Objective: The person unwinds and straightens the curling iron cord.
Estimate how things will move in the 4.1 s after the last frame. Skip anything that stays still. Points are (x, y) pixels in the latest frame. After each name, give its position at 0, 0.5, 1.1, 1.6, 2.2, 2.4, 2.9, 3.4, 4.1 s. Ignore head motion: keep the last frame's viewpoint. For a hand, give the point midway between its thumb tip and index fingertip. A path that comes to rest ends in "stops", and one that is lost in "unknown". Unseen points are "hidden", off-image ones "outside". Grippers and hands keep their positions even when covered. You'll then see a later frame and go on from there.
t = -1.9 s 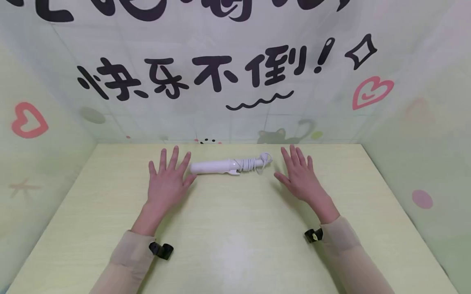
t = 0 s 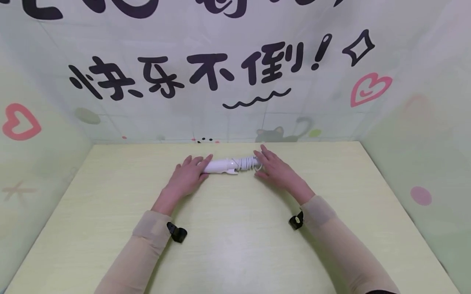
white curling iron with cord: (227, 165) (227, 166) (228, 170) (228, 173) (229, 178) (228, 179) (228, 177) (228, 175) (226, 172)
left hand: (203, 165) (206, 166) (208, 170) (209, 175) (208, 182) (207, 183) (207, 180) (204, 178) (199, 175)
right hand: (249, 162) (250, 165) (252, 169) (254, 171) (254, 173) (255, 174) (258, 174) (259, 173) (263, 167)

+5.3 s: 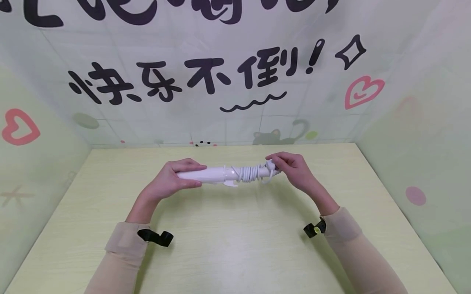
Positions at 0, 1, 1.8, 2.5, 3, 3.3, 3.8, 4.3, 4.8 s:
white curling iron with cord: (224, 174) (224, 171) (224, 172) (223, 169) (219, 164) stops
left hand: (197, 176) (196, 175) (195, 175) (194, 173) (191, 169) stops
right hand: (263, 160) (264, 156) (267, 154) (265, 154) (262, 160) (261, 162) (254, 167) (254, 174) (255, 173)

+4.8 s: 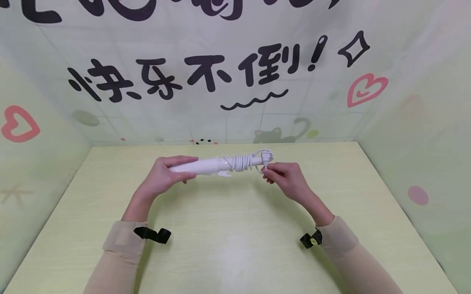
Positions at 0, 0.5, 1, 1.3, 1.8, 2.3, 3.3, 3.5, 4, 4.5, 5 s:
white curling iron with cord: (218, 164) (218, 164) (217, 158) (215, 162) (214, 163) (213, 164) (208, 165) (207, 167) (204, 168) stops
left hand: (189, 168) (190, 167) (189, 165) (186, 165) (185, 165) (184, 167) (180, 169) (179, 169) (176, 170) stops
right hand: (256, 173) (258, 173) (263, 173) (265, 176) (268, 170) (273, 165) (283, 168) (288, 168) (295, 165) (292, 168) (281, 166)

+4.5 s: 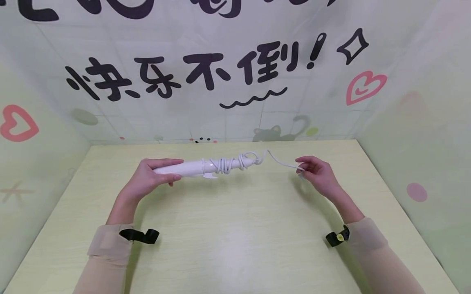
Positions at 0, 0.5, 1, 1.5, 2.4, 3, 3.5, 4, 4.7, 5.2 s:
left hand: (175, 169) (175, 171) (176, 173) (175, 173) (168, 175) stops
right hand: (292, 167) (281, 165) (255, 160) (258, 169) (271, 164) (283, 163) (285, 163) (284, 165) (268, 158) (253, 166)

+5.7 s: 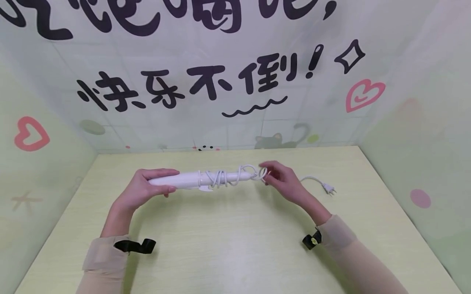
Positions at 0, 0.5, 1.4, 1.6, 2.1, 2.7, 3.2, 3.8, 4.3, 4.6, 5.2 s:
white curling iron with cord: (200, 179) (197, 179) (194, 178) (194, 178) (197, 180) (198, 182) (196, 182) (194, 182) (190, 181) stops
left hand: (170, 181) (168, 182) (164, 181) (164, 182) (166, 183) (168, 184) (165, 184) (164, 184) (160, 184) stops
right hand: (255, 172) (261, 183) (281, 176) (280, 176) (275, 176) (249, 160) (248, 166) (255, 170) (268, 168) (275, 169) (281, 171)

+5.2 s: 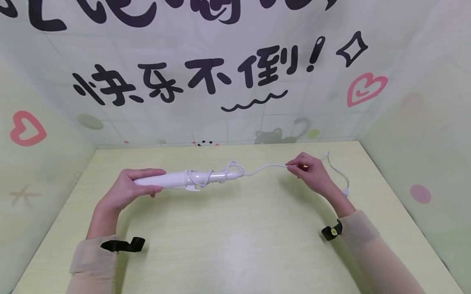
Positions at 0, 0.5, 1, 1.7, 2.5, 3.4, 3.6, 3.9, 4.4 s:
right hand: (281, 167) (279, 167) (261, 159) (243, 169) (258, 178) (274, 173) stops

